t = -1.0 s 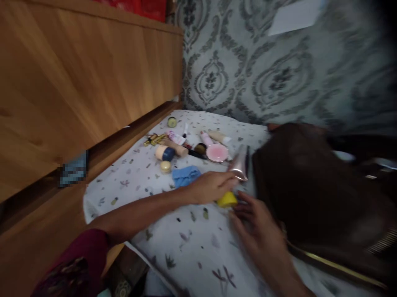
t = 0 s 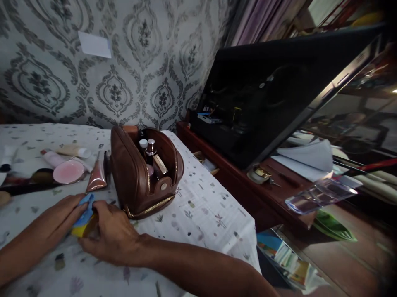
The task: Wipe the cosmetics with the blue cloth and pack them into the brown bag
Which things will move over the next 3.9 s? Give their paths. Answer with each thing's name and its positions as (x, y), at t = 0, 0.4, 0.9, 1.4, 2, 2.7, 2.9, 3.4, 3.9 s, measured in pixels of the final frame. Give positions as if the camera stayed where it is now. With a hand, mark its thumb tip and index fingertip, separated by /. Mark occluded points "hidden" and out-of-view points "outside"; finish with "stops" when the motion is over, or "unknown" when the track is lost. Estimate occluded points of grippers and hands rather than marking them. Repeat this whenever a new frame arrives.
blue cloth: (53, 221) (71, 205) (76, 204) (80, 199) (77, 206) (65, 197) (54, 212) (60, 222) (47, 235)
small jar with yellow lid: (83, 227) (78, 227) (84, 217) (85, 220) (85, 222) (71, 225) (66, 221) (75, 228) (76, 224)
right hand: (78, 247)/(87, 209) (73, 244)/(82, 206) (78, 223)/(90, 208) (71, 238)/(86, 214) (69, 243)/(86, 221) (77, 241)/(82, 216) (80, 238)/(82, 217) (80, 236)/(81, 221) (136, 204)/(125, 194)

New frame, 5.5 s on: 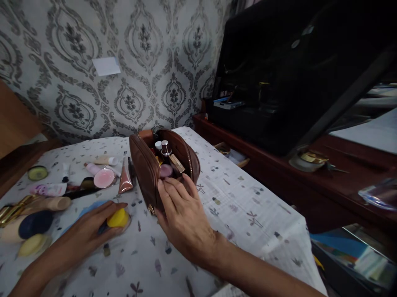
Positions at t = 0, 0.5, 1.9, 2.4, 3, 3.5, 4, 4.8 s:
small jar with yellow lid: (118, 219) (139, 188) (178, 176) (178, 178) (178, 178) (174, 179) stops
left hand: (120, 226)/(125, 205) (140, 195)/(142, 172) (174, 179)/(175, 168) (172, 181)/(172, 175) (172, 184)/(173, 169) (160, 191)/(168, 181) (141, 214)/(149, 205) (141, 213)/(149, 205)
right hand: (156, 205)/(154, 182) (164, 205)/(156, 184) (179, 233)/(173, 224) (182, 236)/(176, 230) (182, 236)/(179, 233) (190, 224)/(180, 225) (206, 194)/(196, 184) (171, 144)/(171, 137)

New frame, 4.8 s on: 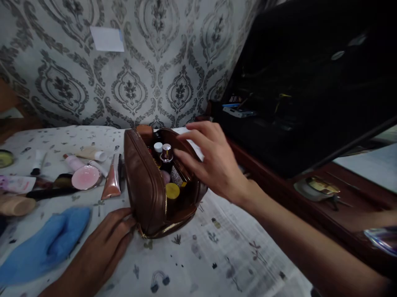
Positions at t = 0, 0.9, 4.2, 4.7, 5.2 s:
left hand: (125, 234)/(137, 224) (118, 217)/(130, 204) (150, 167)/(143, 166) (150, 165)/(144, 165) unknown
right hand: (176, 153)/(177, 142) (173, 146)/(168, 145) (171, 148)/(169, 147) (172, 144)/(169, 145) (173, 145)/(170, 146)

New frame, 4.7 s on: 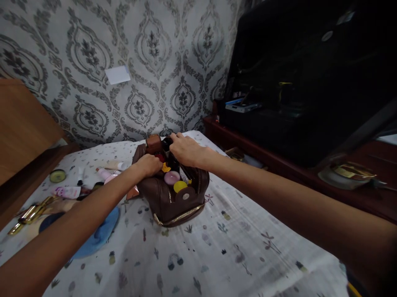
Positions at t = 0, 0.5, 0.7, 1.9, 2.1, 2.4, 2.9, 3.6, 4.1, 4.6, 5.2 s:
blue cloth: (98, 234) (98, 234) (98, 234) (98, 234) (98, 234) (98, 234) (98, 234) (98, 234) (98, 234) (98, 234) (90, 238)
black tube with silver cap: (92, 198) (92, 198) (92, 198) (92, 198) (92, 198) (92, 198) (92, 198) (91, 202) (96, 201) (106, 209) (112, 213)
right hand: (175, 149)/(173, 151) (175, 149)/(174, 151) (177, 149)/(176, 151) (178, 150)/(175, 151) (178, 150)/(175, 153) (176, 152)/(176, 155) (174, 155)/(172, 154) (108, 261)/(105, 265) (124, 247)/(112, 247) (117, 230)/(117, 210) (128, 229)/(122, 216)

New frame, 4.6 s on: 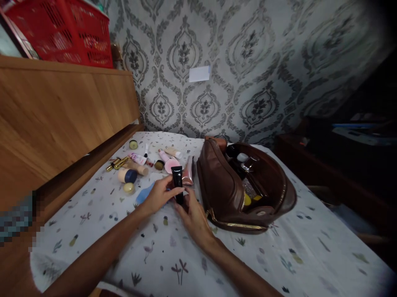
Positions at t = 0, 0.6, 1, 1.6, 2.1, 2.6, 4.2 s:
blue cloth: (144, 196) (158, 199) (160, 196) (160, 192) (172, 191) (168, 188) (165, 187)
black tube with silver cap: (178, 184) (179, 189) (181, 193) (182, 195) (183, 199) (182, 194) (175, 193)
left hand: (183, 186)/(180, 186) (161, 193)/(163, 193) (165, 188)/(163, 186) (163, 184)/(163, 183) (169, 186)/(174, 182) (165, 182)/(168, 179) (170, 173)/(166, 174)
right hand: (178, 204)/(179, 189) (184, 208)/(181, 196) (184, 209)/(179, 195) (183, 210)/(179, 196) (184, 208)/(179, 197) (185, 208)/(179, 197) (179, 206)/(181, 202)

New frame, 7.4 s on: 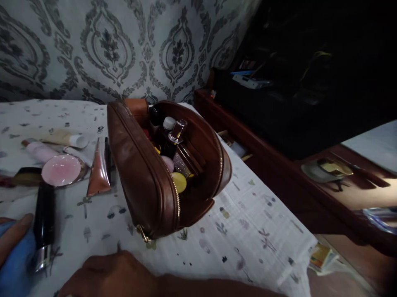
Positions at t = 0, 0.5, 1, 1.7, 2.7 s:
blue cloth: hidden hidden (30, 254) (32, 249) (9, 253)
right hand: outside outside outside/(56, 295) outside outside

